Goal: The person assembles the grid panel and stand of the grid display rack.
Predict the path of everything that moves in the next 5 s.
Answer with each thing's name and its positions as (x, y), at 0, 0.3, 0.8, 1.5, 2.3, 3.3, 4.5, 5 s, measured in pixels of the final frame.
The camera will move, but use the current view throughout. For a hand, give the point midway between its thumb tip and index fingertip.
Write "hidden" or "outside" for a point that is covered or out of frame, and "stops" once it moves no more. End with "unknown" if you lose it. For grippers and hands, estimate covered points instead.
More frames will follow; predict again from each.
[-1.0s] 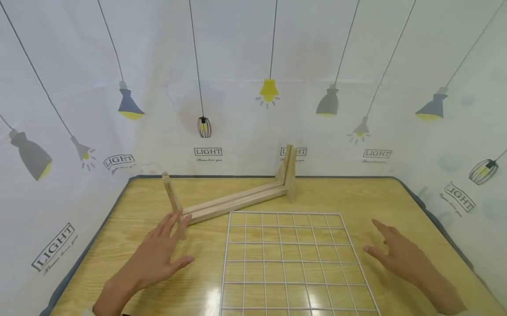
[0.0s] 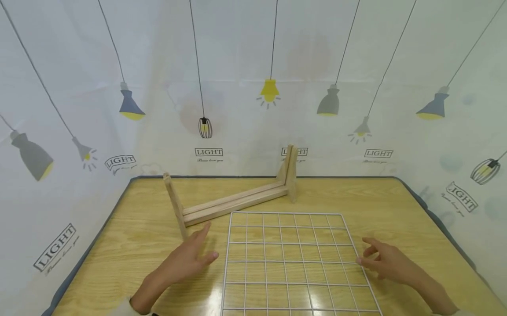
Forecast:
white wire grid panel: (293, 254) (293, 254) (293, 254) (293, 254) (294, 253) (290, 236) (280, 201) (279, 191)
left hand: (217, 232) (224, 236) (234, 244) (235, 260) (230, 257) (221, 218) (215, 183) (211, 172)
right hand: (356, 244) (353, 248) (350, 250) (352, 258) (355, 258) (350, 219) (345, 184) (345, 175)

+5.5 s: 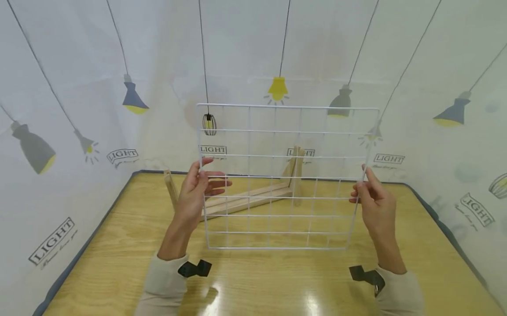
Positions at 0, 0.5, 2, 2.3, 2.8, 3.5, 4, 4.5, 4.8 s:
white wire grid panel: (283, 187) (283, 187) (288, 184) (293, 186) (303, 188) (305, 188) (307, 187) stops
left hand: (212, 163) (213, 168) (217, 171) (220, 172) (225, 175) (227, 173) (205, 166) (182, 163) (175, 163)
right hand: (357, 173) (356, 172) (281, 186) (280, 186) (287, 183) (289, 184) (292, 183) (295, 181) (296, 180)

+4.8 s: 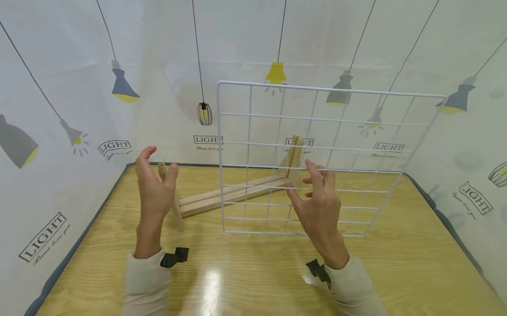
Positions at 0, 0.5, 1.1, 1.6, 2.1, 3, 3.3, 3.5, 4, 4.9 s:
wooden stand: (237, 193) (237, 193) (238, 193) (240, 193) (246, 191) (259, 195) (258, 195) (259, 195) (258, 195) (264, 200)
left hand: (170, 156) (174, 168) (177, 177) (180, 178) (189, 177) (201, 177) (201, 177) (200, 177) (201, 177) (208, 182)

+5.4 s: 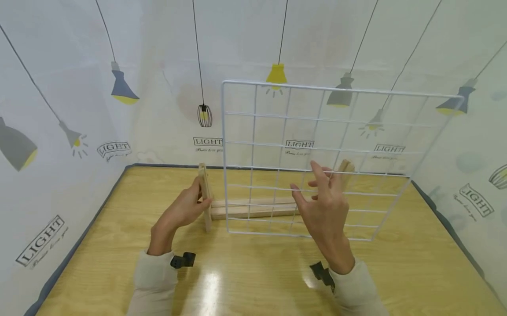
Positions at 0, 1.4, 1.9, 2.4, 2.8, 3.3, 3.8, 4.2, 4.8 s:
white wire grid panel: (318, 178) (315, 142) (314, 129) (314, 120) (312, 115) (313, 107) (312, 104) (308, 104) (302, 106)
wooden stand: (270, 208) (277, 217) stops
right hand: (301, 174) (297, 141) (294, 128) (294, 122) (292, 117) (292, 109) (291, 105) (288, 104) (285, 106)

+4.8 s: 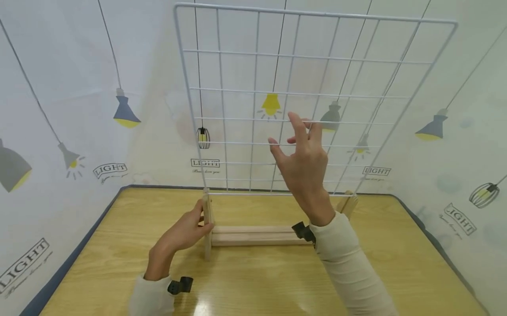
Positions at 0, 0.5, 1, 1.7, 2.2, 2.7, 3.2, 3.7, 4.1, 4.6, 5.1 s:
white wire grid panel: (295, 128) (297, 127) (296, 131) (294, 136) (293, 140) (292, 144) (293, 144) stops
right hand: (279, 128) (280, 128) (280, 131) (279, 135) (278, 138) (277, 141) stops

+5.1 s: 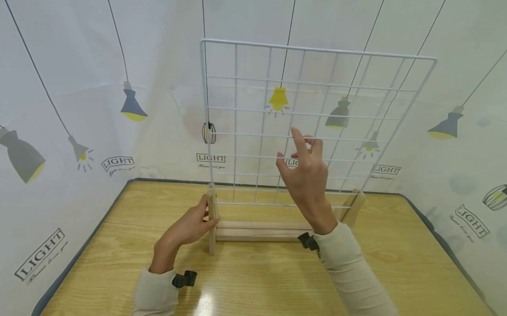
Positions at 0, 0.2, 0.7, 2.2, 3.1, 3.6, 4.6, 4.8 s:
white wire grid panel: (300, 146) (300, 146) (300, 148) (298, 150) (296, 151) stops
left hand: (218, 202) (219, 202) (218, 202) (222, 156) stops
right hand: (286, 142) (285, 142) (285, 144) (283, 147) (315, 146) (374, 138) (376, 142) (376, 143)

